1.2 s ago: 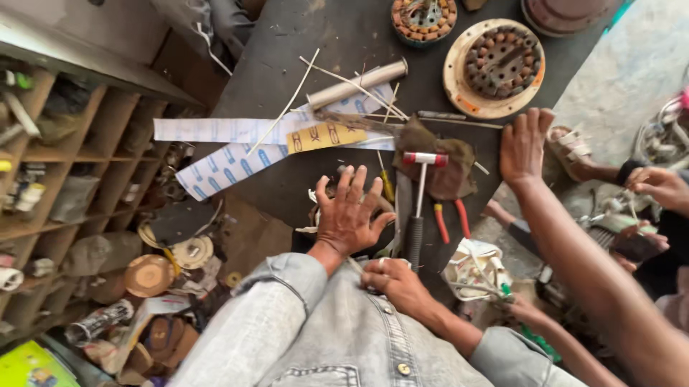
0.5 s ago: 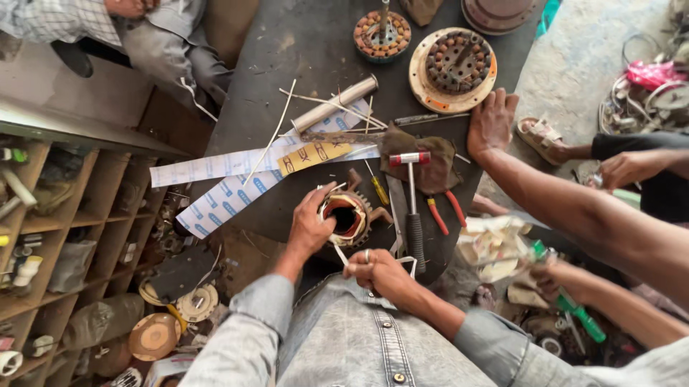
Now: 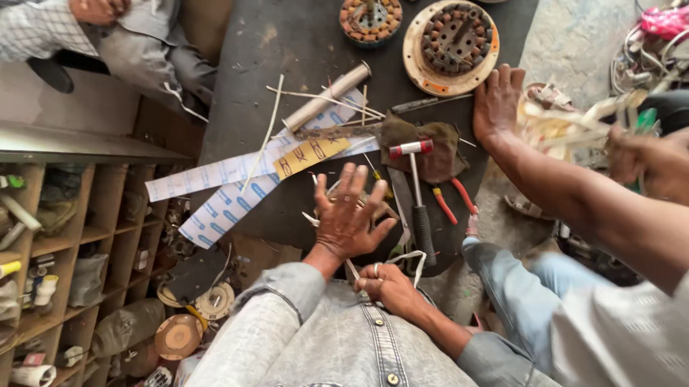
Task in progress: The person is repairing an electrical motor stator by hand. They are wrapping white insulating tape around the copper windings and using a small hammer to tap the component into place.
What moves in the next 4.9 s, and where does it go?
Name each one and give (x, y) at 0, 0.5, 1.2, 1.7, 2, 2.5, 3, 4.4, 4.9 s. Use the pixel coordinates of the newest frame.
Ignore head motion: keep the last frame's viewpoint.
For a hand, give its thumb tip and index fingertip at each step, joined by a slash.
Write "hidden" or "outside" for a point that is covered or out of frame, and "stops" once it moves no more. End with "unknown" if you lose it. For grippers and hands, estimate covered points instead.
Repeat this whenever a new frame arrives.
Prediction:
white insulating tape strip: (353, 272) (350, 273) (338, 274) (342, 285) (342, 267) (357, 258) (358, 241) (365, 261) (387, 267)
left hand: (391, 219)/(381, 182) (383, 215)/(372, 177) (333, 263)/(339, 269) (338, 269)/(335, 270) (342, 275)/(330, 267) (341, 249)/(342, 232) (343, 246)/(343, 237) (341, 266)/(348, 259) (333, 274)/(345, 265)
right hand: (362, 286)/(359, 292) (358, 285)/(359, 293) (339, 289)/(340, 295) (348, 297)/(339, 312) (340, 274)/(342, 259) (357, 243)/(355, 235) (364, 233)/(359, 223) (360, 262)/(361, 258) (369, 288)/(366, 273)

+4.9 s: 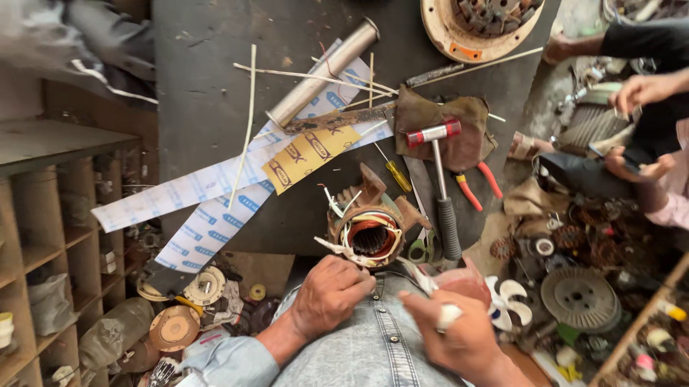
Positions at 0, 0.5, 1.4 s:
white insulating tape strip: (422, 282) (427, 270) (400, 268)
right hand: (405, 307)/(400, 292) (400, 269)/(400, 257) (390, 275)/(389, 265)

